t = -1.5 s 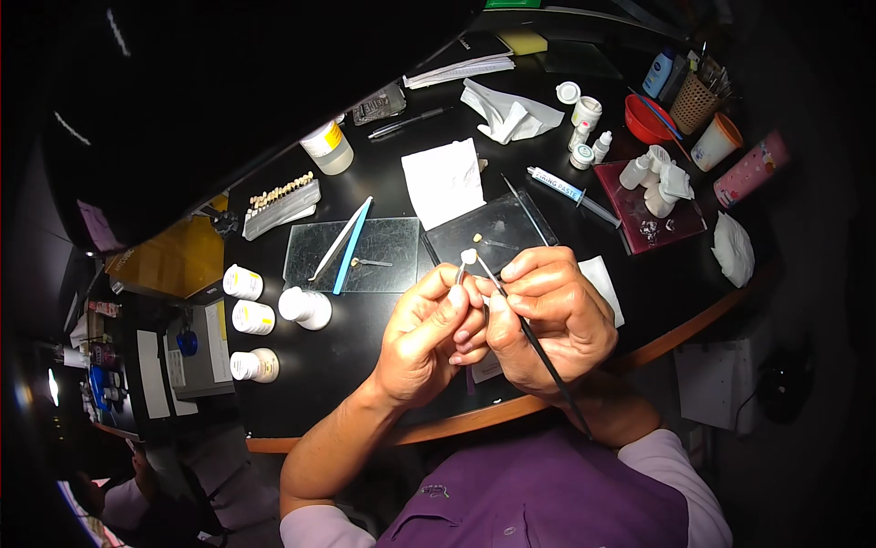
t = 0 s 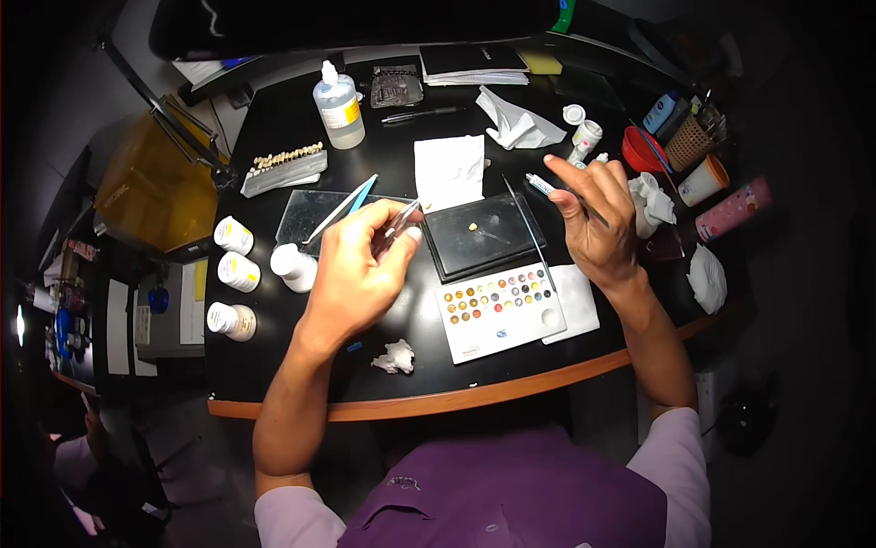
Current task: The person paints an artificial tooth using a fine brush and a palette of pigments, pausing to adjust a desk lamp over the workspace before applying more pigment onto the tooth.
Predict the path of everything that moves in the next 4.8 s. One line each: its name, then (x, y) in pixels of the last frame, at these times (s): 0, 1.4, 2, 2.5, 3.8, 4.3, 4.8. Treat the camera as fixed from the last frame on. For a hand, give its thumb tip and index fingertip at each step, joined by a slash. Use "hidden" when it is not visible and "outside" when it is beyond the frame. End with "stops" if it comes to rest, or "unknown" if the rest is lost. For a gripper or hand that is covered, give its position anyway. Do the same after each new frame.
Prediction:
fine black paintbrush: (586, 205) hidden outside hidden hidden (553, 73) (528, 190)
artificial tooth crown: (424, 203) hidden (419, 226) (471, 217) (492, 216) (456, 196) (411, 173)
metal tweezers: (402, 218) hidden (402, 225) (453, 214) (474, 213) (438, 197) (393, 179)
tooth shade tab on a metal stem: (487, 233) (487, 233) (487, 233) (487, 233) (487, 233) (474, 227) (460, 221)
black articulated desk lamp: (356, 21) outside outside outside outside outside outside
left hand: (414, 230)/(417, 224) (392, 223)/(395, 210) (402, 232)/(402, 219) (460, 230)/(454, 211) (469, 218)/(470, 211) (432, 197)/(430, 195) (396, 184)/(391, 177)

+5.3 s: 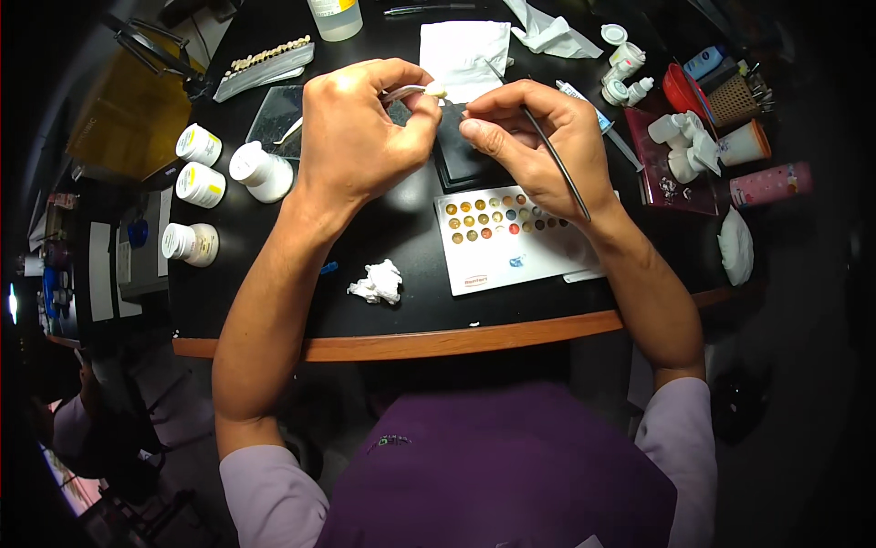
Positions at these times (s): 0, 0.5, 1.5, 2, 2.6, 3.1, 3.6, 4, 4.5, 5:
fine black paintbrush: (545, 141) (605, 113) (538, 116) (520, 100) (523, 107) (522, 108) (522, 109) (524, 106) (522, 109) (520, 112)
artificial tooth crown: (435, 89) (418, 63) (428, 58) (422, 63) (427, 71) (425, 71) (426, 72) stops
metal tweezers: (404, 92) (392, 68) (407, 59) (405, 58) (409, 64) stops
tooth shade tab on a metal stem: (457, 105) (523, 86) (466, 88) (452, 80) (450, 89) stops
left hand: (426, 93)/(425, 73) (387, 88)/(393, 57) (403, 61)/(402, 51) (404, 58)/(409, 50) (405, 65)/(409, 58) stops
right hand: (466, 123)/(471, 109) (535, 93)/(542, 87) (488, 91)/(493, 91) (483, 82)/(492, 80) (477, 90)/(488, 87) (476, 90)/(488, 87) (475, 92)/(487, 90) stops

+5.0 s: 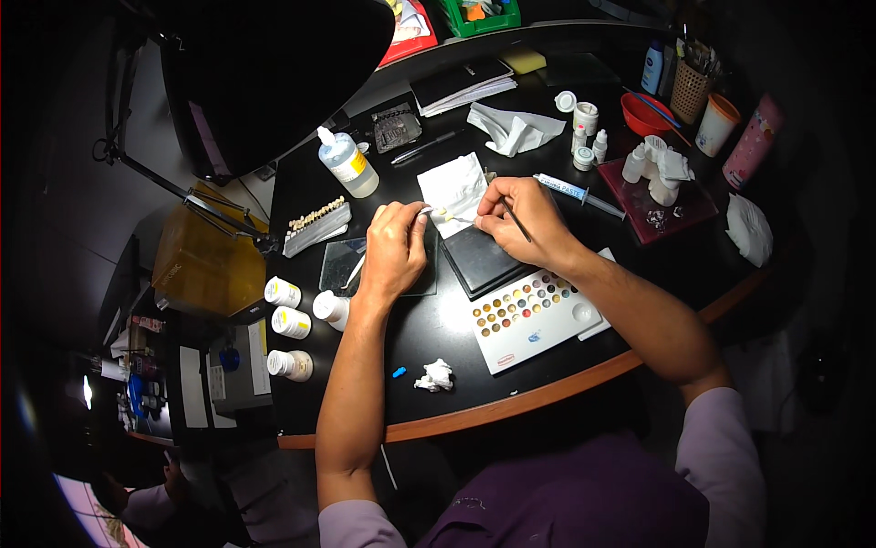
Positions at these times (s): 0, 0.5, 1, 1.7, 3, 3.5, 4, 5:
fine black paintbrush: (513, 216) (518, 217) (537, 241) (534, 261) (543, 251) (534, 267) (533, 269) (543, 259)
artificial tooth crown: (439, 212) (440, 213) (450, 248) (442, 260) (427, 210) (438, 216) (442, 214) (454, 249)
metal tweezers: (424, 210) (425, 211) (433, 242) (435, 269) (420, 219) (430, 224) (434, 225) (448, 259)
tooth shade tab on a metal stem: (461, 219) (468, 229) (492, 254) hidden (486, 254) stops
left hand: (422, 214)/(423, 204) (423, 215)/(423, 206) (423, 245)/(432, 231) (439, 265)/(481, 255) (404, 224)/(422, 220) (415, 227)/(431, 225) (417, 228)/(433, 226) (439, 259)/(476, 249)
right hand: (479, 217)/(484, 212) (487, 222)/(492, 216) (509, 245)/(514, 239) (516, 250)/(506, 232) (509, 279)/(514, 274) (494, 295)/(505, 297) (494, 303)/(506, 301) (526, 266)/(517, 250)

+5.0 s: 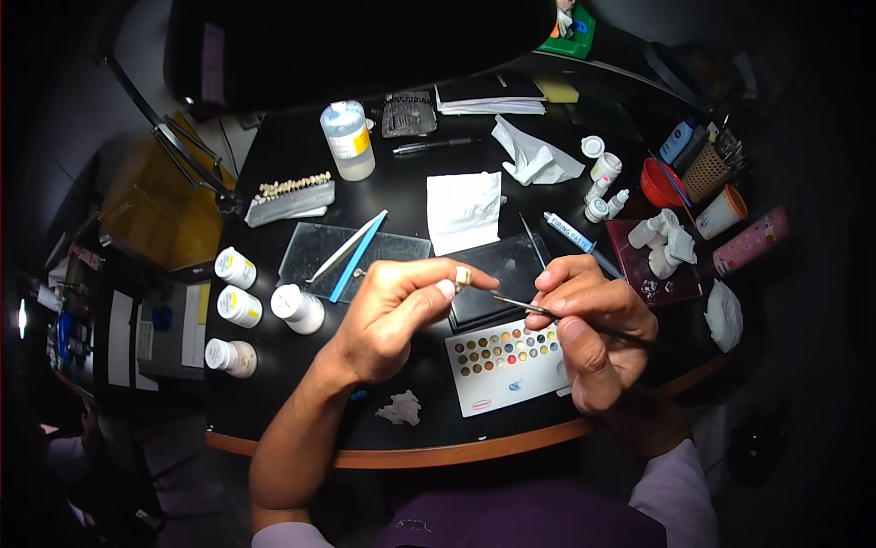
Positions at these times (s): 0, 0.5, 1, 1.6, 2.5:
fine black paintbrush: (575, 322) (543, 367) (541, 379) stops
artificial tooth crown: (463, 275) (440, 306) (442, 314) stops
left hand: (447, 285)/(482, 279) (426, 309)/(482, 306) (433, 316)/(488, 311) stops
right hand: (553, 323)/(551, 305) (516, 344)/(534, 349) (502, 351)/(522, 354) stops

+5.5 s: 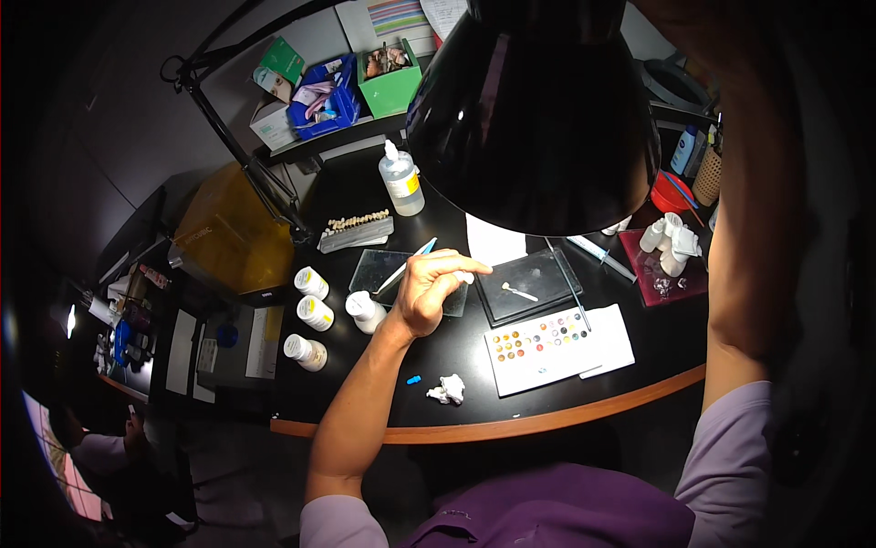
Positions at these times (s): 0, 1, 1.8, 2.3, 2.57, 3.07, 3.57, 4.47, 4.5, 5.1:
fine black paintbrush: hidden hidden (584, 320) (560, 319) (555, 318) (557, 318) (568, 312) (584, 366) stops
artificial tooth crown: (468, 277) (462, 293) (458, 289) (483, 301) (484, 303) (487, 301) (485, 302) (495, 341) stops
metal tweezers: hidden hidden (454, 279) (477, 289) (478, 292) (480, 291) (480, 291) (490, 326) stops
black articulated desk lamp: (534, 121) (504, 134) (459, 171) stops
left hand: (455, 281)/(481, 267) (454, 290)/(485, 280) (443, 287)/(477, 276) (463, 296)/(488, 286) (467, 298)/(490, 289) (465, 301)/(494, 286) (462, 301)/(496, 285) (480, 333)/(511, 311) stops

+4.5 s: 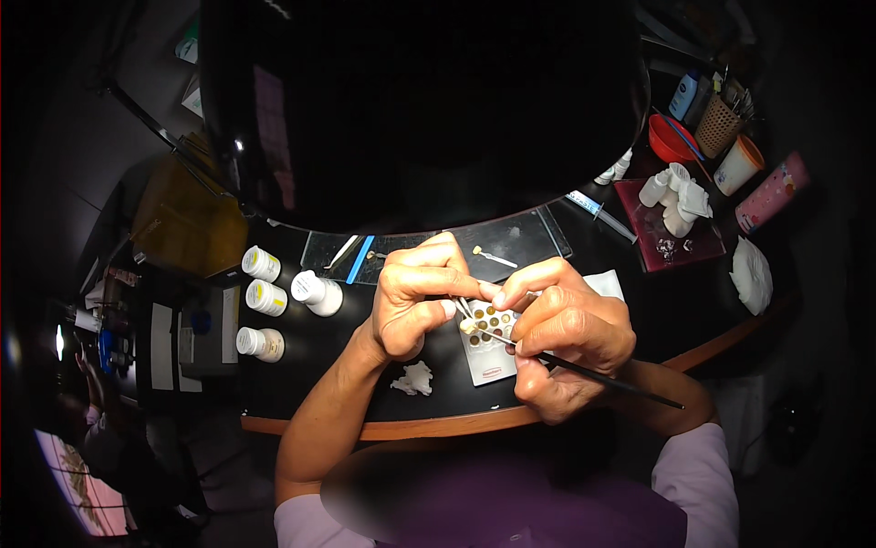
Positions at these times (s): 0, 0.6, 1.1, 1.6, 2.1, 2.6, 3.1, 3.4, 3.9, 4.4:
fine black paintbrush: (580, 370) (577, 373) (577, 372) (576, 370) (576, 370) (577, 370) (553, 300) (544, 293) (545, 289) (585, 342)
artificial tooth crown: (468, 326) (468, 326) (468, 325) (469, 323) (470, 324) (469, 324) (420, 269) (440, 276) (444, 276) (464, 303)
metal tweezers: (461, 307) (462, 306) (463, 306) (464, 306) (465, 305) (464, 305) (413, 254) (431, 262) (435, 262) (457, 288)
left hand: (447, 318)/(488, 285) (444, 319)/(491, 287) (443, 317)/(489, 285) (444, 317)/(490, 285) (446, 316)/(490, 285) (447, 315)/(492, 287) (398, 266)/(441, 240) (414, 270)/(456, 252) (416, 274)/(458, 252) (437, 299)/(484, 277)
right hand: (524, 349)/(529, 347) (520, 346)/(526, 347) (520, 344)/(526, 345) (521, 346)/(530, 347) (522, 346)/(534, 346) (521, 344)/(533, 343) (508, 315)/(503, 308) (505, 316)/(501, 312) (503, 314)/(500, 310) (531, 336)/(531, 325)

